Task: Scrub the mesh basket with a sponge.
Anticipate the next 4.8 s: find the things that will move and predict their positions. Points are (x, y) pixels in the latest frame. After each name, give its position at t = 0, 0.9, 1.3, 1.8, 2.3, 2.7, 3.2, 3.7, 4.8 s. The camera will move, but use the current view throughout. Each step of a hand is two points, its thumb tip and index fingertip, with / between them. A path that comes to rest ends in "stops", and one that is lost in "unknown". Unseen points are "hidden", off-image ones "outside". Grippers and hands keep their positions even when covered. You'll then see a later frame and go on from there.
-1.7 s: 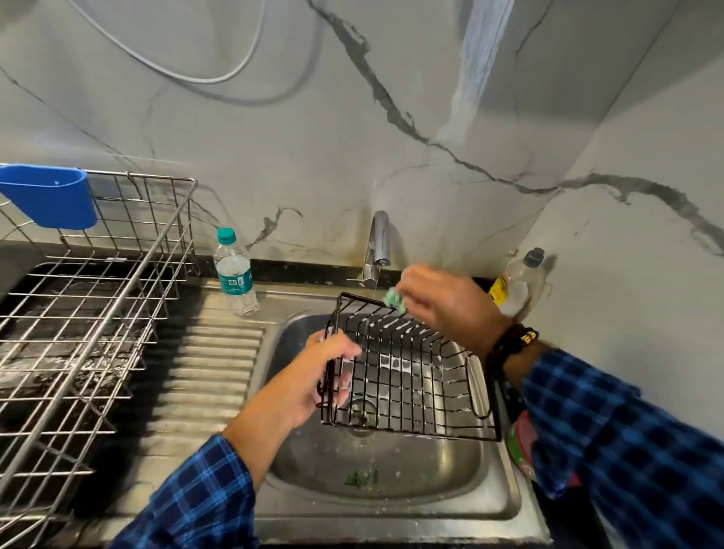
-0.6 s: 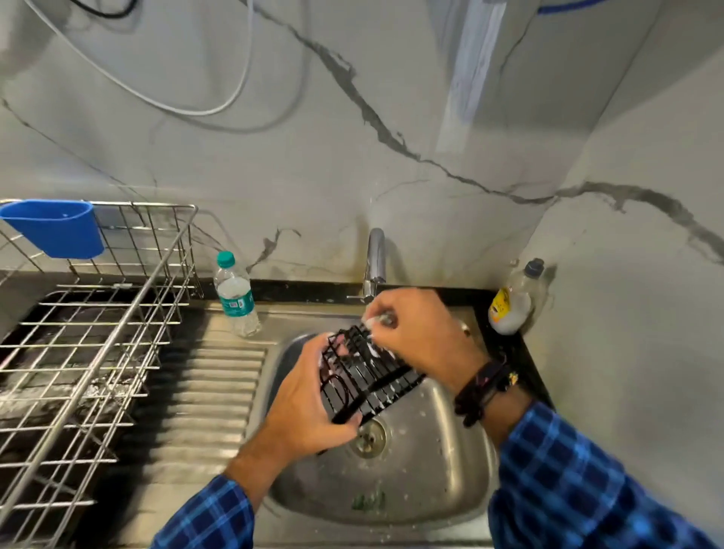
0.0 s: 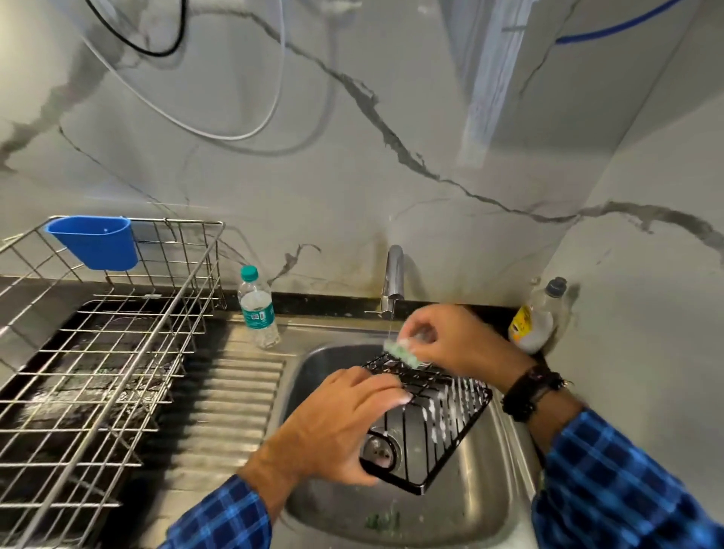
black wire mesh basket: (421, 421) (415, 442) (437, 449) (444, 449) (394, 415) (393, 402) (399, 388) (396, 401) (420, 402)
small green sponge: (405, 353) (395, 359) (413, 376) (410, 367) (404, 350) (399, 334) (410, 369) (438, 417) (480, 363)
left hand: (389, 474)/(404, 390) (360, 484)/(420, 439) (382, 432)/(425, 471) (374, 426)/(412, 445) (355, 353)/(379, 376) (370, 339)/(386, 358) (368, 329)/(388, 344) (347, 347)/(369, 350) (329, 357)/(353, 380)
right hand: (400, 346)/(402, 347) (387, 360)/(384, 362) (407, 362)/(403, 367) (397, 358)/(413, 385) (419, 343)/(423, 370) (423, 351)/(391, 327) (422, 379)/(406, 368) (436, 435)/(422, 429) (484, 348)/(477, 343)

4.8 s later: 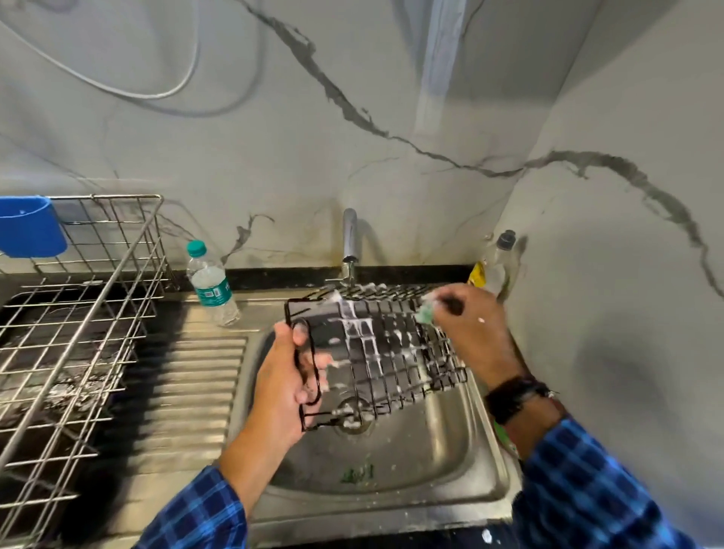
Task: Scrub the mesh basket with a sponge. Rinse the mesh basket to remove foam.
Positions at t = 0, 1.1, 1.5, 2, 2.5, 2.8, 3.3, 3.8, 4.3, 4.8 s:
black wire mesh basket: (376, 355) (335, 338) (363, 314) (370, 322) (369, 320) (367, 330) (355, 328) (350, 333) (336, 344) (344, 326)
small green sponge: (427, 310) (532, 414) (525, 408) (517, 402) (508, 395) stops
left hand: (282, 322)/(308, 341) (304, 306)/(315, 331) (308, 281)/(323, 299) (321, 285)/(329, 294) (331, 278)/(343, 290) (330, 284)/(340, 292) (326, 283)/(337, 297) (362, 294)/(358, 287) (351, 278)/(349, 270) (320, 286)/(317, 280)
right hand: (436, 299)/(429, 295) (527, 417)/(524, 413) (475, 370)/(472, 360) (341, 263)/(346, 273) (345, 304)/(344, 279) (356, 280)/(360, 292) (362, 270)/(353, 283) (369, 282)/(359, 294) (351, 298)/(352, 298) (373, 290)/(366, 299)

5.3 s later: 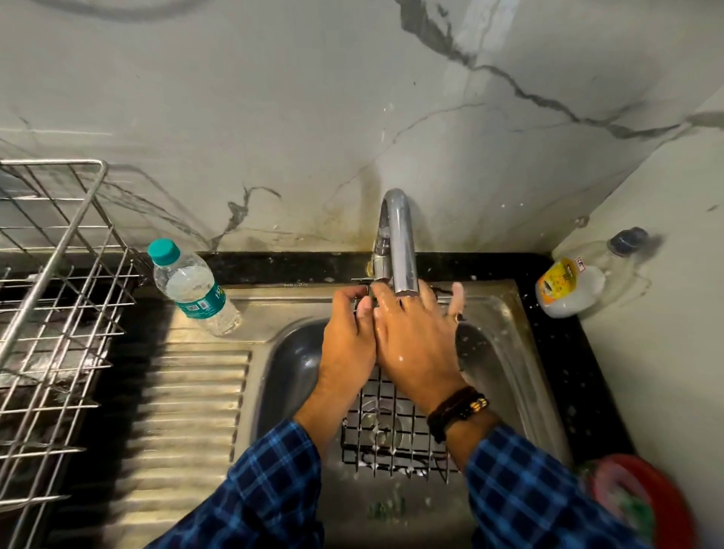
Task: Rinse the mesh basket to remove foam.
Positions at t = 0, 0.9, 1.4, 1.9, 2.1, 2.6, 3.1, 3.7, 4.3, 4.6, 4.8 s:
black wire mesh basket: (398, 387) (385, 383) (395, 390) (394, 397) (398, 406) (400, 397) (395, 399) (423, 408) (392, 413) (381, 397) (389, 386)
left hand: (364, 299)/(367, 293) (382, 315)/(377, 309) (371, 312)/(376, 323) (357, 320)/(366, 327) (365, 334)/(367, 337) (355, 318)/(377, 335) (378, 322)/(397, 345) (390, 322)/(420, 339) (375, 321)/(405, 340) (360, 324)/(397, 341) (349, 309)/(375, 327)
right hand: (379, 307)/(381, 299) (430, 277)/(422, 311) (394, 346)/(411, 303) (402, 333)/(416, 298) (423, 309)/(424, 309) (436, 285)/(426, 302) (405, 305)/(409, 300) (407, 306)/(400, 296) (386, 324)/(370, 298) (373, 394)/(374, 337) (411, 335)/(408, 309)

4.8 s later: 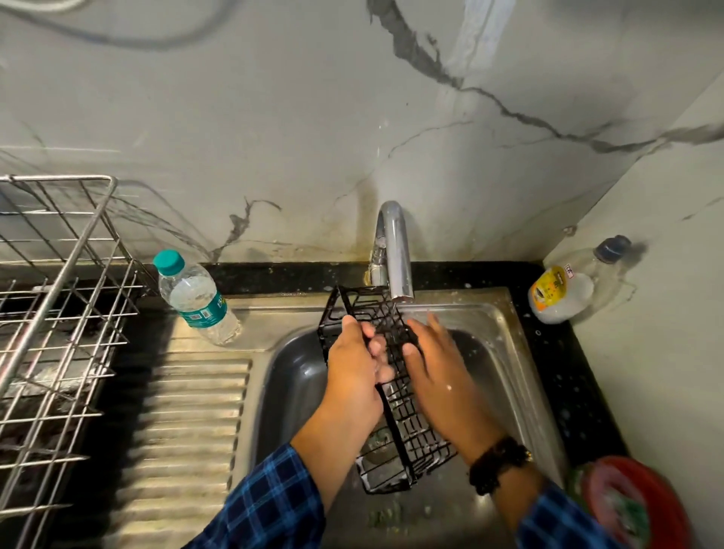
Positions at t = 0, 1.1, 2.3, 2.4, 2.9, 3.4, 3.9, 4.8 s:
black wire mesh basket: (387, 391) (367, 385) (393, 393) (387, 390) (371, 370) (382, 404) (372, 409) (389, 403)
left hand: (348, 316)/(373, 333) (380, 343)/(373, 335) (405, 378)/(418, 379) (399, 368)/(414, 367) (364, 334)/(397, 332) (384, 358)/(382, 357) (374, 321)/(380, 318) (336, 325)/(368, 319)
right hand: (407, 340)/(405, 315) (384, 379)/(384, 334) (391, 336)/(394, 364) (400, 322)/(389, 361) (389, 373)/(388, 314) (410, 345)/(397, 307) (392, 341)/(387, 311) (427, 337)/(423, 315)

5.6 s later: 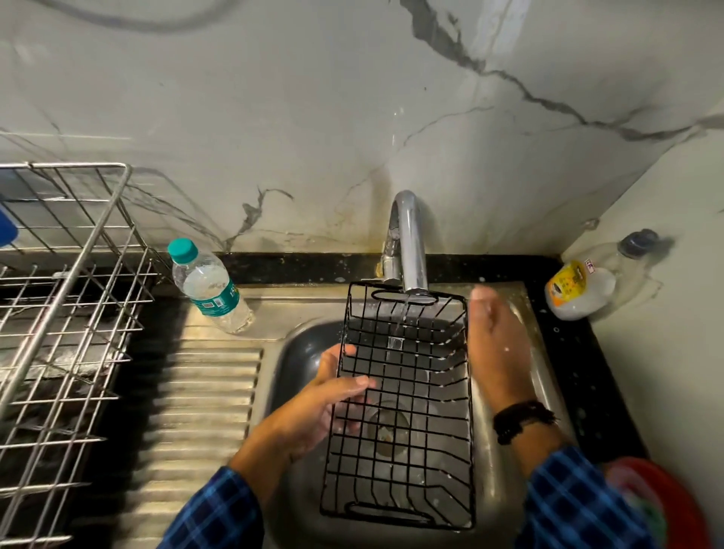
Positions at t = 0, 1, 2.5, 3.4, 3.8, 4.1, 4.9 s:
black wire mesh basket: (402, 402) (382, 380) (386, 347) (394, 320) (393, 310) (426, 312) (443, 318)
left hand: (367, 387)/(362, 352) (338, 347)/(357, 348) (320, 313)/(350, 321) (330, 328)/(371, 343) (344, 306)/(373, 321) (357, 300)/(393, 316) (363, 306)/(403, 330)
right hand: (482, 292)/(467, 304) (422, 306)/(396, 317) (427, 307)/(400, 323) (439, 309)/(394, 346) (437, 303)/(403, 326) (441, 323)/(416, 332) (447, 340)/(421, 347)

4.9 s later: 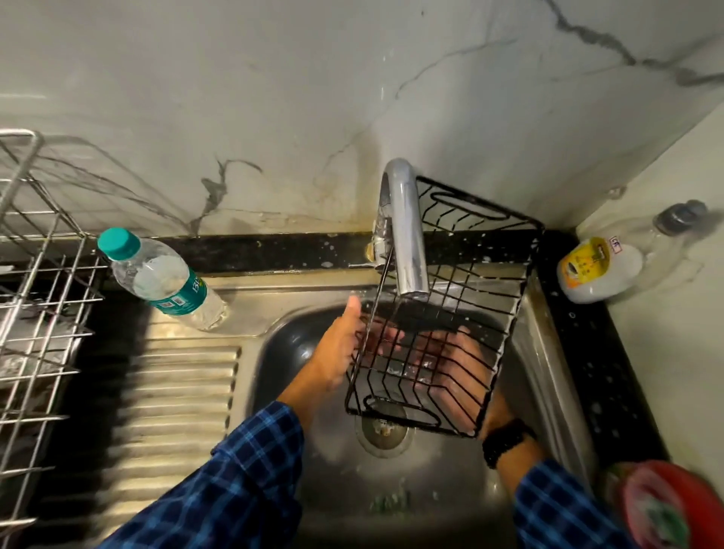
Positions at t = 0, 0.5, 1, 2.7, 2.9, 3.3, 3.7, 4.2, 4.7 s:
black wire mesh basket: (443, 308) (384, 297) (354, 307) (391, 300) (376, 300) (383, 304) (374, 333) (388, 383) (353, 374)
left hand: (352, 297)/(398, 323) (323, 301)/(346, 303) (296, 321)/(323, 317) (348, 299)/(389, 326) (330, 299)/(366, 323) (307, 288)/(349, 309) (305, 288)/(351, 304) (320, 309)/(354, 344) (274, 333)/(305, 357)
right hand: (448, 332)/(419, 338) (430, 295)/(406, 303) (406, 297)/(373, 327) (423, 287)/(409, 301) (420, 305)/(397, 310) (415, 299)/(368, 322) (434, 282)/(411, 287) (448, 286)/(435, 301) (408, 374)/(392, 383)

